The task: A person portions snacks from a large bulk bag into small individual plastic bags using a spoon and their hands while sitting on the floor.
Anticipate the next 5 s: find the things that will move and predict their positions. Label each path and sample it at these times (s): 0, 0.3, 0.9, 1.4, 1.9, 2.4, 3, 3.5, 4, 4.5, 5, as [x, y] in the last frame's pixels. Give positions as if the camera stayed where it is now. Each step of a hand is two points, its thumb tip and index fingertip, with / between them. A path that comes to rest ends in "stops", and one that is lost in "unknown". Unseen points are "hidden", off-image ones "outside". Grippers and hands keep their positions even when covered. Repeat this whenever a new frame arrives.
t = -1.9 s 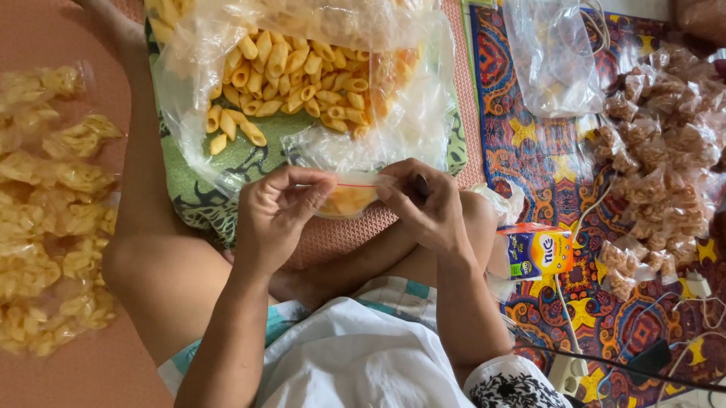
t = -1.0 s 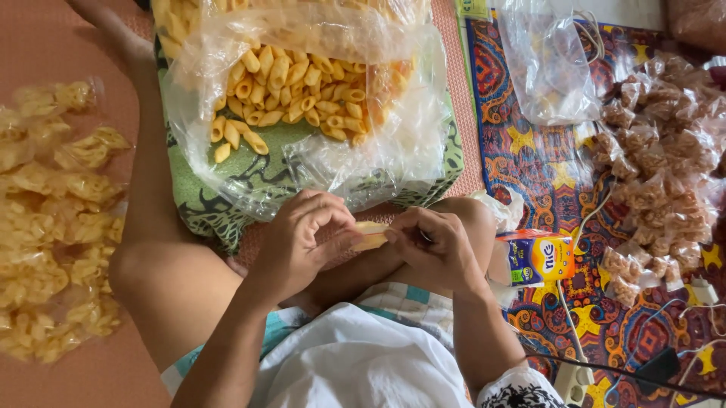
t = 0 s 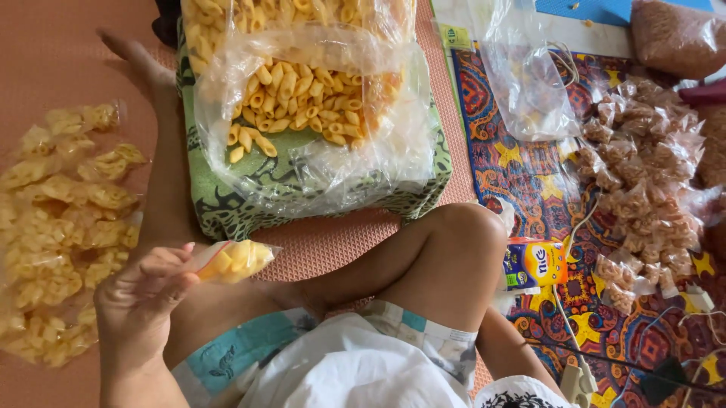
small zip bag of yellow snacks: [235, 261] [178, 240] [57, 237] hidden hidden hidden hidden hidden hidden hidden hidden
small clear zip bag: hidden hidden hidden [444, 136] [331, 174] [312, 198] [302, 210] [318, 216] [315, 236] [307, 249] [245, 241]
metal spoon: hidden hidden hidden [450, 210] [391, 211] [345, 221] [364, 245] [364, 244] [363, 244] [356, 259] [346, 179]
left hand: [191, 285]/[181, 281] [137, 270]/[127, 273] [34, 251]/[18, 266] [135, 227]/[107, 222] [296, 190]/[283, 175] [322, 214]/[302, 190] [300, 201]/[300, 198] [312, 211]/[304, 199] [340, 262]/[336, 202] [333, 275]/[340, 235] [285, 250]/[263, 212]
right hand: [481, 237]/[489, 230] [492, 233]/[500, 223] [514, 220]/[521, 207] [469, 165]/[481, 122] [376, 175]/[394, 139] [338, 202]/[316, 199] [337, 245]/[335, 247] [333, 238]/[328, 236] [336, 238]/[331, 238] [326, 271]/[326, 266] [402, 158]/[365, 160]

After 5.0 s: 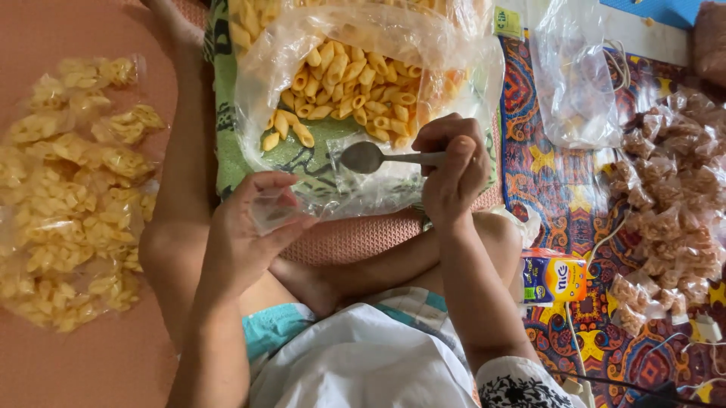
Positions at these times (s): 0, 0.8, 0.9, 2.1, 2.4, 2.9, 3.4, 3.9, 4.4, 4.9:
small clear zip bag: [276, 210] [273, 204] [283, 196] [331, 154] [329, 145] [341, 153] [302, 144] [302, 145] [321, 149] [345, 126]
metal spoon: [399, 159] [367, 152] [384, 153] [403, 110] [400, 114] [399, 134] [415, 155] [412, 156] [439, 145] [414, 147]
left hand: [318, 225]/[298, 180] [314, 208]/[290, 178] [323, 203]/[299, 169] [361, 177]/[342, 127] [368, 172]/[344, 120] [376, 178]/[361, 122] [340, 143]/[317, 109] [341, 146]/[315, 108] [361, 161]/[334, 112] [360, 143]/[352, 98]
right hand: [473, 144]/[422, 139] [443, 144]/[411, 162] [471, 145]/[434, 160] [476, 4]/[437, 61] outside/[423, 57] [402, 76]/[414, 109] [465, 145]/[446, 167] [478, 151]/[447, 167] [531, 143]/[492, 155] [429, 168]/[429, 170]

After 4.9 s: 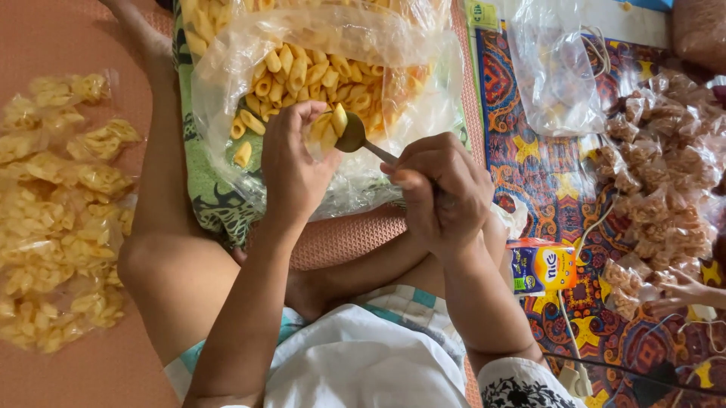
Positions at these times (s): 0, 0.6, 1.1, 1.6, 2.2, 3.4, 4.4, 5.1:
small clear zip bag: [319, 134] [294, 145] [260, 154] [246, 157] [289, 137] [308, 172] [256, 188] [282, 166]
metal spoon: [378, 151] [416, 148] [360, 150] [349, 152] [364, 152] [378, 135] [375, 155] [401, 148]
left hand: [336, 149]/[323, 105] [332, 148]/[305, 114] [310, 154]/[261, 113] [296, 156]/[243, 113] [323, 140]/[293, 97] [334, 200]/[342, 114] [283, 215]/[264, 126] [319, 190]/[291, 110]
right hand: [392, 170]/[396, 172] [464, 147]/[443, 155] [415, 141]/[391, 157] [412, 147]/[386, 160] [412, 137]/[395, 157] [422, 134]/[435, 94] [420, 142]/[412, 139] [481, 143]/[458, 143]

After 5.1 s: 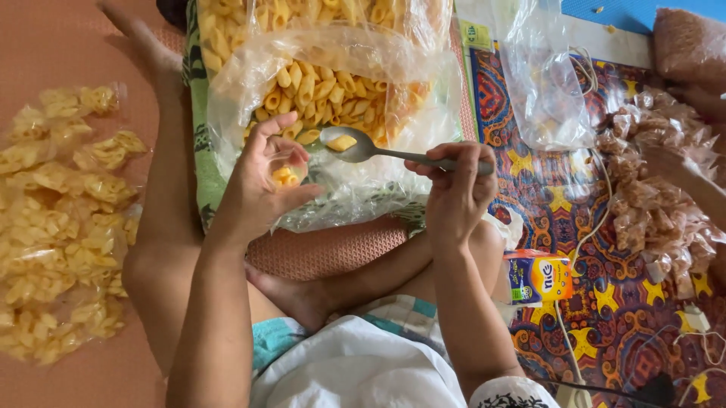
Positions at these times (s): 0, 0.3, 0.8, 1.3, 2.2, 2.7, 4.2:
small clear zip bag: [286, 172] [305, 166] [283, 173] [272, 164] [319, 139] [320, 167] [368, 169]
metal spoon: [399, 155] [386, 148] [409, 181] [373, 154] [381, 144] [382, 177] [435, 178]
left hand: [321, 195]/[295, 120] [336, 188]/[321, 113] [310, 175]/[288, 103] [305, 178]/[274, 107] [351, 148]/[307, 84] [353, 180]/[316, 101] [375, 199]/[369, 148]
right hand: [475, 150]/[454, 151] [436, 160]/[428, 152] [471, 158]/[456, 156] [404, 147]/[392, 147] [404, 200]/[399, 176] [421, 225]/[412, 203] [400, 172]/[392, 160]

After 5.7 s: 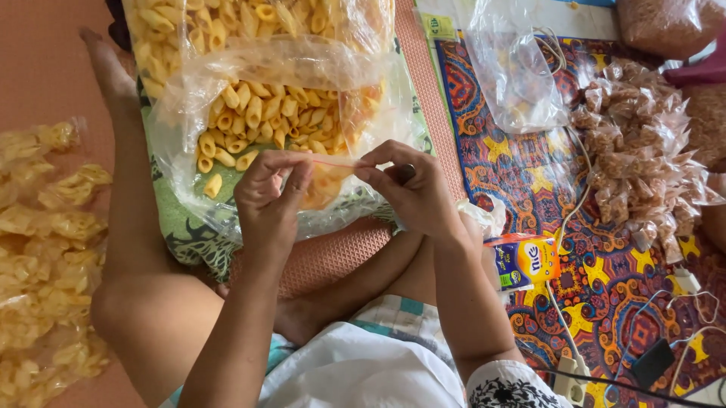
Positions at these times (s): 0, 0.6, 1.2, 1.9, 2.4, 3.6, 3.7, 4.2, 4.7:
small clear zip bag: [322, 181] [325, 193] [319, 202] [320, 218] [317, 232] [325, 249] [330, 254] [360, 243] [334, 241]
metal spoon: [402, 173] [399, 176] [379, 183] [381, 200] [382, 222] [390, 248] [392, 252] [420, 237] [390, 241]
left hand: [313, 166]/[310, 163] [313, 179]/[311, 174] [323, 203]/[315, 183] [334, 218]/[323, 206] [335, 222]/[332, 226] [348, 245]/[337, 249] [342, 252]/[331, 252] [296, 267]/[289, 267] [321, 245]/[318, 240]
right hand: [357, 175]/[360, 168] [360, 177]/[360, 175] [346, 188]/[349, 192] [345, 203]/[351, 204] [341, 223]/[346, 225] [352, 245]/[357, 247] [350, 250]/[360, 251] [385, 241]/[391, 242] [342, 256]/[342, 227]

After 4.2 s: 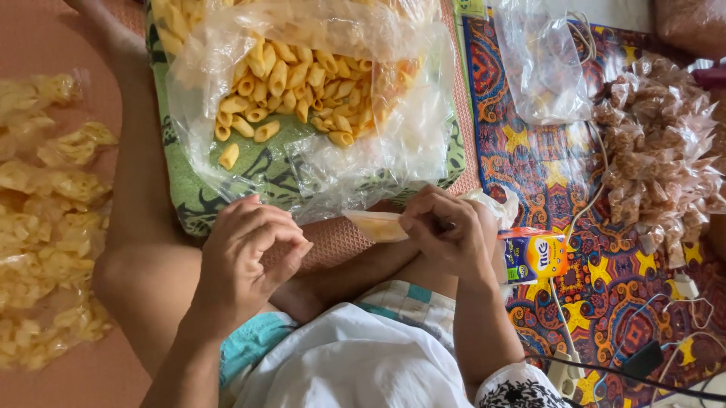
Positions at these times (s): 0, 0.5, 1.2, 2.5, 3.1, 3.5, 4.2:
small clear zip bag: [378, 226] [351, 222] [341, 228] [337, 239] [331, 242] [334, 243] [332, 251]
metal spoon: [442, 226] [412, 227] [412, 226] [402, 237] [410, 233] [407, 233] [398, 239]
left hand: [310, 246]/[301, 245] [337, 225]/[334, 219] [335, 230]/[323, 223] [351, 237]/[343, 226] [347, 235]/[332, 221] [352, 237]/[338, 223] [357, 251]/[343, 236]
right hand: [405, 226]/[410, 228] [360, 239]/[361, 208] [366, 224]/[364, 221] [359, 237]/[353, 230] [366, 230]/[366, 226] [369, 229]/[371, 226] [360, 239]/[356, 236]

